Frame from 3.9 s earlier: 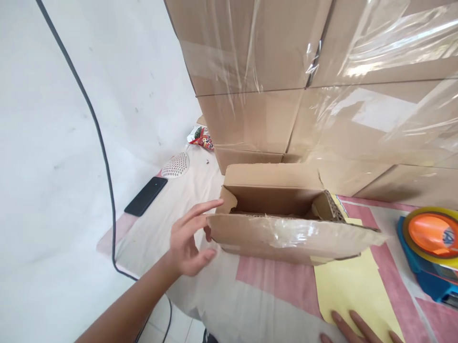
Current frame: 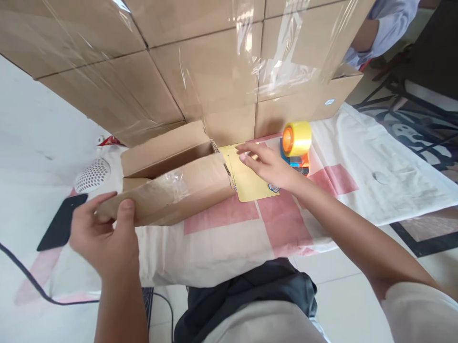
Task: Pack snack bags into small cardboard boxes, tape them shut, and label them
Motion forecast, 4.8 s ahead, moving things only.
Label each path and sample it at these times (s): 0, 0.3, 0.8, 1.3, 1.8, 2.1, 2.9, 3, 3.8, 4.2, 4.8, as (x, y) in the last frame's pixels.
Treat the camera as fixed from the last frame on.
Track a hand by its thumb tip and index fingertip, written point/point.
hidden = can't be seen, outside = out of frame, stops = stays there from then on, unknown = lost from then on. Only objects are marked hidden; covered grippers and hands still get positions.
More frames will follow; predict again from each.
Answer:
tape dispenser with yellow roll: (296, 146) (296, 146) (296, 146) (283, 156) (290, 151) (291, 150) (297, 147) (297, 147) (294, 150) (290, 156) hidden
left hand: (129, 201)/(112, 191) (152, 193)/(90, 165) (164, 197)/(162, 177) (204, 213)/(212, 212) (281, 177)/(280, 189) (278, 178)/(278, 192) (282, 194)/(272, 210) (282, 194)/(272, 210) (287, 185)/(283, 186) (281, 185)/(282, 190) (276, 182)/(276, 190)
right hand: (239, 156)/(234, 151) (212, 124)/(197, 141) (297, 120)/(305, 107) (292, 129)/(283, 149) (320, 126)/(299, 147) (318, 130)/(293, 153) unknown

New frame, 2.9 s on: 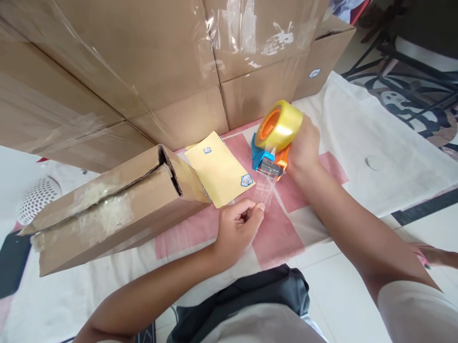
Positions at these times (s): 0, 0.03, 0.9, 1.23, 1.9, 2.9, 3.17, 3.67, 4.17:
tape dispenser with yellow roll: (278, 137) (278, 137) (274, 143) (269, 151) hidden (274, 140) stops
strip of clear tape: (264, 192) (265, 191) (262, 188) (262, 192) (257, 187) (243, 220) (232, 251) (80, 214) (102, 207)
left hand: (261, 203)/(250, 224) (261, 204)/(251, 225) (266, 192)/(264, 191) (260, 192)/(262, 196) (254, 189)/(255, 197) (240, 219)/(244, 218) (221, 248)/(228, 240) (63, 201)/(87, 218) (95, 201)/(102, 222)

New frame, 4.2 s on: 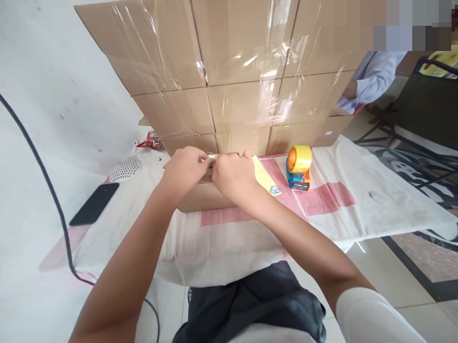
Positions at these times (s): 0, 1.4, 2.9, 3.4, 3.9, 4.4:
small cardboard box: (204, 191) (205, 180) (209, 173) stops
blue and white sticker label: (275, 191) (275, 191) (253, 199) (252, 202) (253, 207) (255, 210)
left hand: (210, 162)/(207, 174) (218, 189)/(219, 173) (253, 197)/(257, 191) (253, 203)/(259, 196) (257, 198)/(259, 185) (254, 201)/(256, 191)
right hand: (222, 169)/(220, 177) (278, 184)/(277, 189) (265, 190)/(264, 188) (265, 186)/(267, 189) (264, 191)/(265, 193) (266, 185)/(264, 191)

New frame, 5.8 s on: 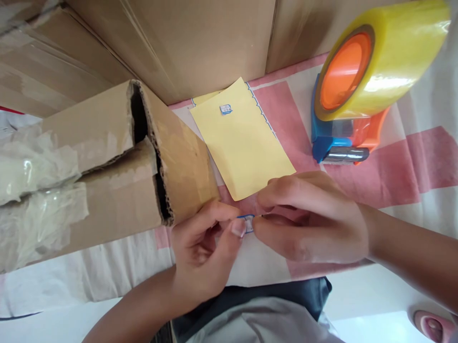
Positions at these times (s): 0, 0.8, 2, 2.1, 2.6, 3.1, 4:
small cardboard box: (104, 171) (104, 171) (104, 171) (104, 171) (104, 171) (104, 171) outside
blue and white sticker label: (245, 225) (249, 228) (280, 228) (277, 192) (232, 170) (206, 154) (174, 260)
blue-edged sticker backing piece: hidden hidden (242, 207) (253, 202) (256, 198) (254, 200) hidden
left hand: (236, 220)/(242, 234) (233, 215)/(241, 237) (231, 202)/(238, 217) (246, 200)/(246, 209) (259, 200)/(240, 205) unknown
right hand: (258, 219)/(283, 228) (262, 233)/(283, 252) (286, 214)/(296, 235) (282, 188)/(288, 188) (227, 166)/(240, 167) (200, 161)/(206, 160) (158, 287)/(143, 202)

